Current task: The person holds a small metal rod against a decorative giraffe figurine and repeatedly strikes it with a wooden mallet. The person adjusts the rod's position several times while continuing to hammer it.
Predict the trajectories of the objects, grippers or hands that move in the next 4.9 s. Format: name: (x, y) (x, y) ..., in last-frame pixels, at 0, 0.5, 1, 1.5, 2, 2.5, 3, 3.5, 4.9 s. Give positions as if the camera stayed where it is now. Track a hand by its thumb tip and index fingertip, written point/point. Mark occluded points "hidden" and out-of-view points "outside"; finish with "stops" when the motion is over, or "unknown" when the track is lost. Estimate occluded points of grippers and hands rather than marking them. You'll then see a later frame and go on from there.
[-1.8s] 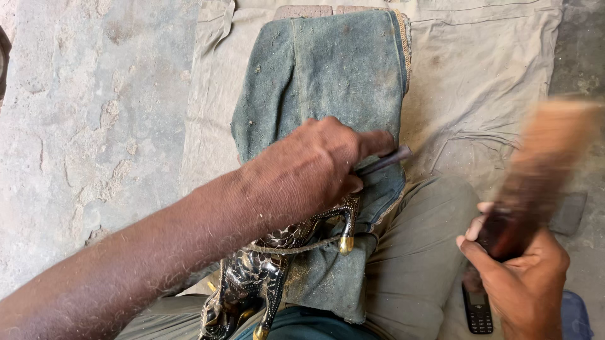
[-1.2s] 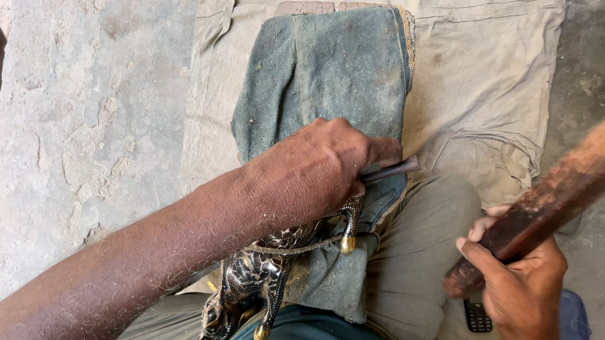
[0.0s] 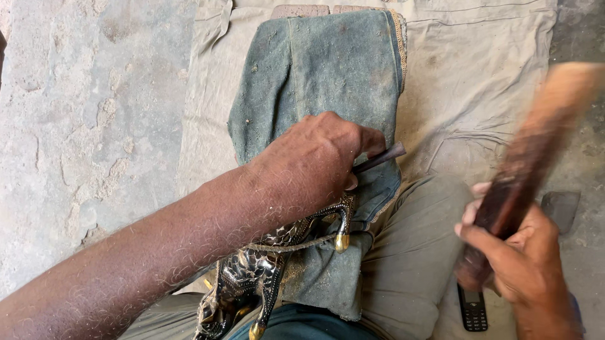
wooden mallet stick: (525, 170) (505, 189) (473, 169) (471, 176) (502, 177) (518, 169) (515, 175) (468, 171) (452, 185)
left hand: (353, 184)/(383, 148) (354, 179)/(380, 134) (358, 180)/(388, 131) (354, 184)/(385, 143) (356, 181)/(386, 138) (355, 177)/(387, 137) (349, 181)/(382, 138) (349, 182)/(382, 147) (353, 183)/(391, 147)
right hand: (459, 231)/(471, 200) (457, 240)/(471, 207) (469, 229)/(474, 194) (460, 234)/(467, 208) (455, 236)/(463, 200) (453, 229)/(459, 194) (460, 234)/(471, 201) (460, 234)/(460, 204) (457, 234)/(464, 203)

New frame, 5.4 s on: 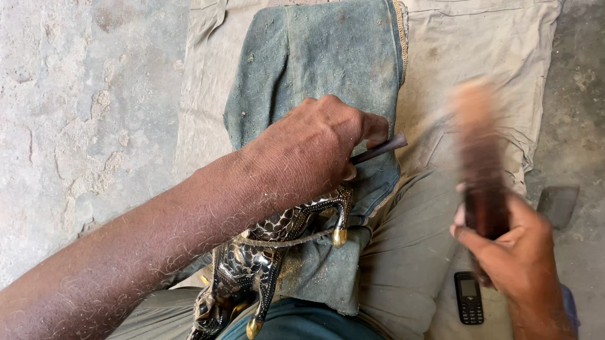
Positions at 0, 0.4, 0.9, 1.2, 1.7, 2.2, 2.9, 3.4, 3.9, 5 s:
wooden mallet stick: (481, 175) (487, 170) (533, 165) (522, 162) (534, 172) (509, 159) (508, 153) (504, 162) (472, 174) (466, 178)
left hand: (354, 175)/(391, 136) (350, 171)/(384, 138) (347, 176)/(386, 132) (355, 177)/(385, 139) (354, 171)/(382, 124) (354, 172)/(383, 127) (358, 171)/(389, 130) (354, 166)/(386, 131) (358, 176)/(385, 144) (351, 175)/(388, 136)
right hand: (456, 226)/(467, 196) (459, 226)/(472, 190) (462, 220)/(476, 188) (464, 221)/(479, 191) (465, 228)/(487, 195) (472, 225)/(483, 199) (470, 220)/(479, 191) (462, 226)/(464, 194) (464, 237)/(473, 203) (463, 230)/(474, 197)

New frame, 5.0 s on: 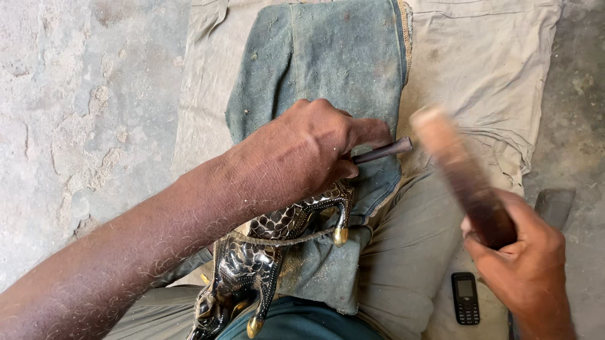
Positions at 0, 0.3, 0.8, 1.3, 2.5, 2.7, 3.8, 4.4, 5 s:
wooden mallet stick: (465, 179) (531, 172) (550, 184) (474, 190) (556, 164) (557, 193) (475, 159) (533, 160) (511, 179)
left hand: (353, 174)/(391, 136) (360, 169)/(395, 136) (364, 172)/(405, 130) (371, 174)/(416, 141) (358, 174)/(395, 132) (362, 170)/(401, 128) (362, 165)/(400, 111) (352, 171)/(388, 126) (357, 127)/(410, 103)
right hand: (462, 231)/(473, 197) (466, 228)/(484, 194) (473, 235)/(490, 204) (470, 243)/(483, 210) (490, 229)/(511, 196) (488, 223)/(515, 191) (471, 221)/(477, 194) (475, 221)/(490, 189) (466, 237)/(481, 204)

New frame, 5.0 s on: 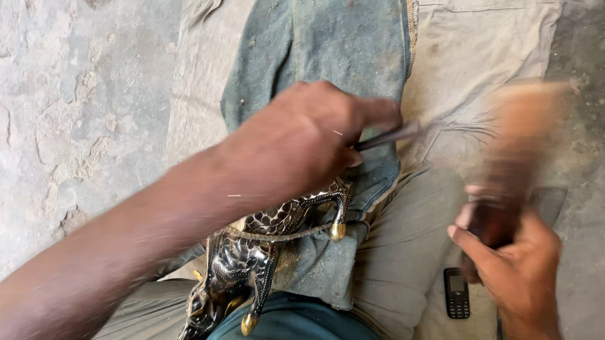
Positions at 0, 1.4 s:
wooden mallet stick: (509, 178) (443, 216)
small metal rod: (387, 138) (283, 168)
left hand: (359, 121)/(414, 97) (297, 201)/(297, 186)
right hand: (462, 234)/(478, 202) (418, 242)/(427, 217)

